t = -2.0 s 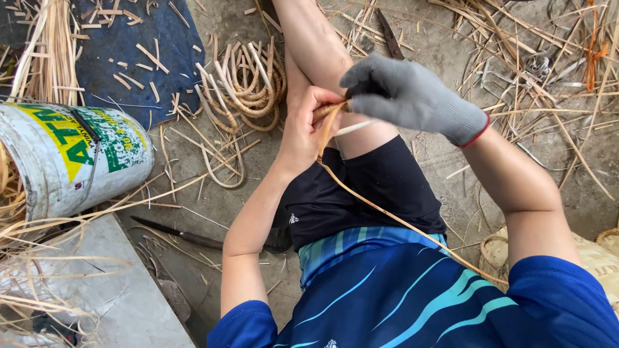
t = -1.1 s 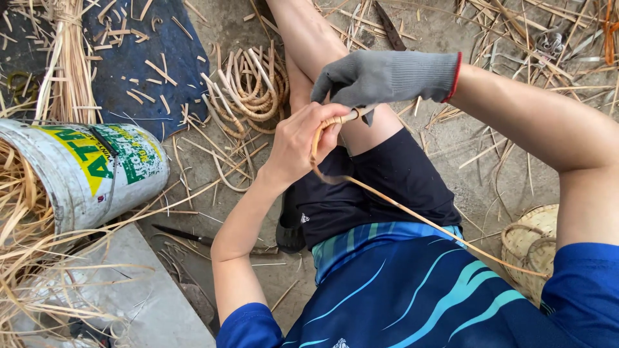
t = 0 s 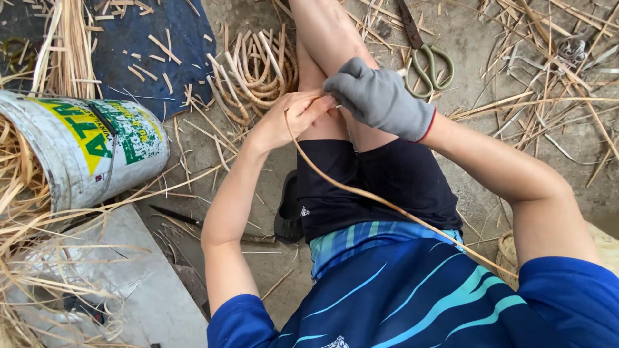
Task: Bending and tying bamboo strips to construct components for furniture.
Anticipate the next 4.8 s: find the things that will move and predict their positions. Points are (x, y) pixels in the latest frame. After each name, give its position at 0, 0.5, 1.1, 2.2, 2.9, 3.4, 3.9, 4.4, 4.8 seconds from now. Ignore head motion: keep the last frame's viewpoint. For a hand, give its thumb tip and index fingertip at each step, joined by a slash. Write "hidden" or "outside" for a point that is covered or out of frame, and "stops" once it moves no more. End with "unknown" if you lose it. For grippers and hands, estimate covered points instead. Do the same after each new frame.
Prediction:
U-shaped bamboo handle with wrapping: (327, 97) (328, 94) (345, 111) (331, 93) (317, 96) (332, 115) (338, 113) (341, 105) (340, 107)
long thin bamboo strip: (372, 197) (372, 196) (415, 199) (357, 202) (352, 182) (387, 193) (435, 143) (421, 144) (400, 142)
left hand: (330, 101)/(332, 109) (332, 97)/(334, 88) (349, 121)/(352, 100) (326, 93)/(333, 86) (315, 97)/(315, 103) (344, 120)/(338, 89) (359, 112)/(337, 101) (353, 105)/(346, 105) (351, 106)/(342, 108)
right hand: (335, 98)/(329, 85) (336, 82)/(335, 73) (345, 92)/(358, 105) (335, 101)/(346, 94) (337, 103)/(339, 91) (337, 108)/(338, 92) (350, 81)/(355, 74) (360, 61)/(361, 63) (362, 47)/(365, 49)

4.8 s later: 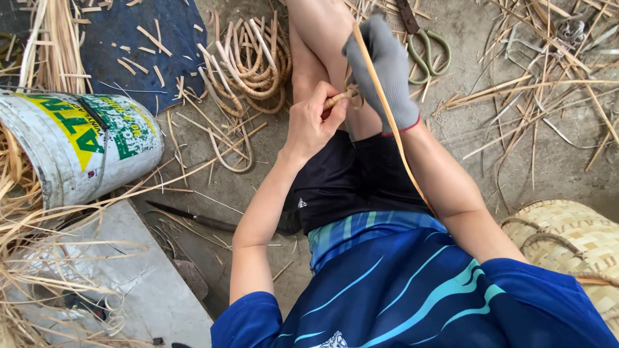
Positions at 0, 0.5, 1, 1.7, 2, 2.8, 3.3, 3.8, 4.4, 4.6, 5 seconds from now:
U-shaped bamboo handle with wrapping: (335, 100) (342, 93) (342, 91) (333, 85) (338, 85) (340, 93) (343, 100) (344, 96) (355, 96) (353, 101) (329, 95)
long thin bamboo strip: (397, 135) (415, 194) (412, 196) (407, 198) (406, 197) (379, 210) (386, 216) (395, 211) (388, 223) (384, 225) (379, 219)
left hand: (346, 99)/(336, 100) (337, 98)/(349, 97) (348, 101)/(351, 91) (341, 88)/(334, 73) (341, 90)/(335, 71) (345, 92)/(346, 81) (349, 104)/(351, 87) (346, 95)/(348, 77) (350, 102)/(359, 84) (350, 105)/(354, 92) (320, 82)/(332, 82)
right hand: (356, 36)/(360, 38) (363, 143)/(361, 141) (356, 98)/(356, 84) (353, 84)/(356, 92) (351, 99)/(354, 108) (357, 85)/(360, 75) (364, 78)/(367, 57) (349, 65)/(367, 65) (352, 66)/(365, 65) (350, 74)/(365, 73) (330, 60)/(351, 62)

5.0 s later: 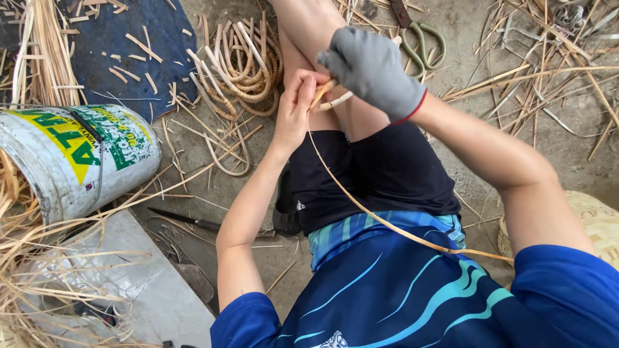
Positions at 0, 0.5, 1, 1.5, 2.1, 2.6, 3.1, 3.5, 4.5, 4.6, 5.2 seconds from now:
U-shaped bamboo handle with wrapping: (321, 95) (302, 70) (320, 87) (339, 107) (362, 93) (355, 108) (348, 90) (340, 89) (323, 129) (322, 131) (340, 159)
long thin bamboo strip: (377, 218) (366, 222) (387, 212) (387, 216) (373, 218) (401, 212) (382, 208) (415, 204) (432, 191) (442, 170) (476, 211)
left hand: (311, 82)/(324, 82) (309, 76)/(306, 63) (323, 92)/(318, 79) (331, 107)/(364, 104) (362, 96)/(374, 84) (361, 110)/(360, 95) (348, 97)/(355, 81) (342, 99)/(343, 82) (312, 104)/(332, 117) (307, 110)/(331, 118) (269, 86)/(284, 128)
right hand: (320, 60)/(342, 60) (351, 76)/(352, 85) (351, 73)/(342, 97) (352, 88)/(335, 77) (364, 114)/(368, 129) (367, 118)/(376, 122) (367, 150)/(368, 154) (380, 146)/(379, 148) (363, 152)/(375, 155) (369, 124)/(385, 138) (366, 207)/(389, 193)

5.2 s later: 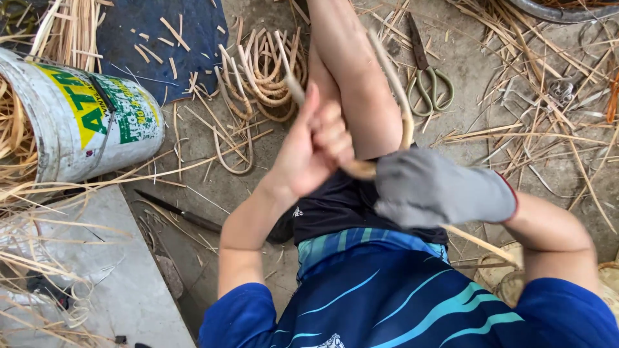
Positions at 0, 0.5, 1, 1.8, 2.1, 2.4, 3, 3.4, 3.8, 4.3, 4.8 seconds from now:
U-shaped bamboo handle with wrapping: (362, 168) (342, 98) (329, 76) (362, 67) (352, 74) (279, 108) (300, 89) (300, 89) (300, 89) (300, 89) hidden
long thin bamboo strip: (474, 240) (429, 171) (355, 40) (383, 53) (388, 38) (388, 38) (388, 38) (424, 35) outside (607, 141) (442, 92)
scissors with green handles: (423, 68) (423, 73) (451, 75) (410, 127) (410, 133) (463, 87) (445, 60) stops
left hand: (307, 91)/(313, 131) (271, 78)/(277, 93) (269, 78)/(275, 64) (300, 71)/(305, 42) (287, 69)/(294, 44) (248, 49)/(254, 50) outside outside outside (306, 0)/outside (131, 111)/(144, 94)
right hand: (383, 214)/(405, 206) (426, 76)/(428, 80) (443, 96)/(454, 96) (423, 143)/(433, 118) (420, 150)/(428, 135) (449, 111)/(463, 112) (397, 75)/(409, 76) (414, 82)/(421, 85) (453, 29)/(456, 24) (419, 113)/(416, 107) (357, 129)/(354, 89)

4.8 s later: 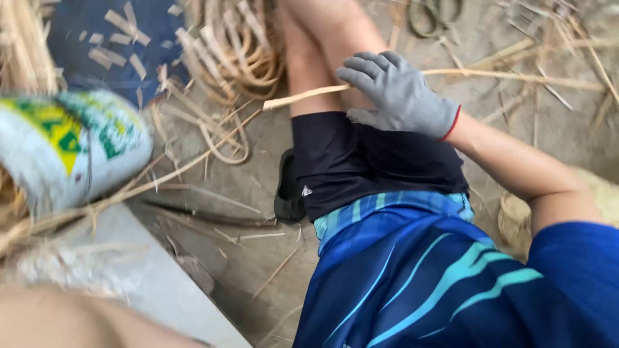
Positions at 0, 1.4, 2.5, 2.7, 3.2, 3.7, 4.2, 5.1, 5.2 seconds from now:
long thin bamboo strip: (445, 72) (358, 109) outside (611, 119) (599, 113) (605, 112) (563, 144) (565, 207) (582, 206)
pale U-shaped bamboo rod: hidden (282, 172) (344, 107) (344, 109) (342, 111) (345, 109) (362, 102) (356, 97) (353, 118)
left hand: (106, 129)/(116, 107) (271, 178)/(269, 173) (347, 111)/(347, 102) (351, 121)/(349, 107) (358, 126)/(354, 107) (362, 122)/(358, 111) (354, 108)/(348, 101) (351, 99)/(342, 90) (358, 105)/(350, 96)
right hand: (351, 115)/(342, 70) (418, 95)/(407, 85) (419, 98)/(413, 82) (409, 101)/(404, 99) (392, 104)/(391, 120) (391, 102)/(395, 121) (359, 130)/(359, 132) (357, 166)/(358, 141) (368, 132)/(375, 117)

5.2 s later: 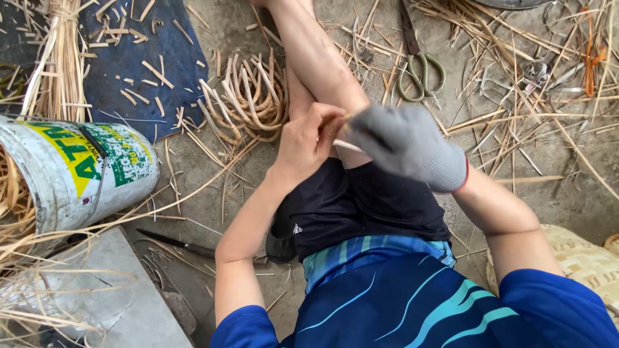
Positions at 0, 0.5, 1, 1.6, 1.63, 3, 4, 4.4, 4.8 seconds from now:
long thin bamboo strip: (517, 180) (449, 164) (416, 100) (472, 167) (472, 170) (471, 106) (381, 125) (358, 134) (421, 166)
pale U-shaped bamboo rod: (339, 130) (356, 136) (305, 81) (340, 93) (340, 95) (343, 99) (365, 127) (355, 102) (366, 126)
left hand: (342, 119)/(336, 111) (359, 142)/(349, 124) (301, 84)/(295, 87) (336, 99)/(334, 101) (333, 98)/(333, 100) (346, 108)/(352, 99) (363, 131)/(358, 125) (352, 102)/(355, 101) (370, 131)/(361, 123)
right hand: (351, 141)/(357, 128) (353, 123)/(347, 128) (522, 58)/(518, 60) (342, 137)/(349, 133) (345, 137)/(353, 133) (355, 107)/(368, 102) (348, 109)/(350, 108) (358, 165)/(357, 161) (352, 100)/(359, 112)

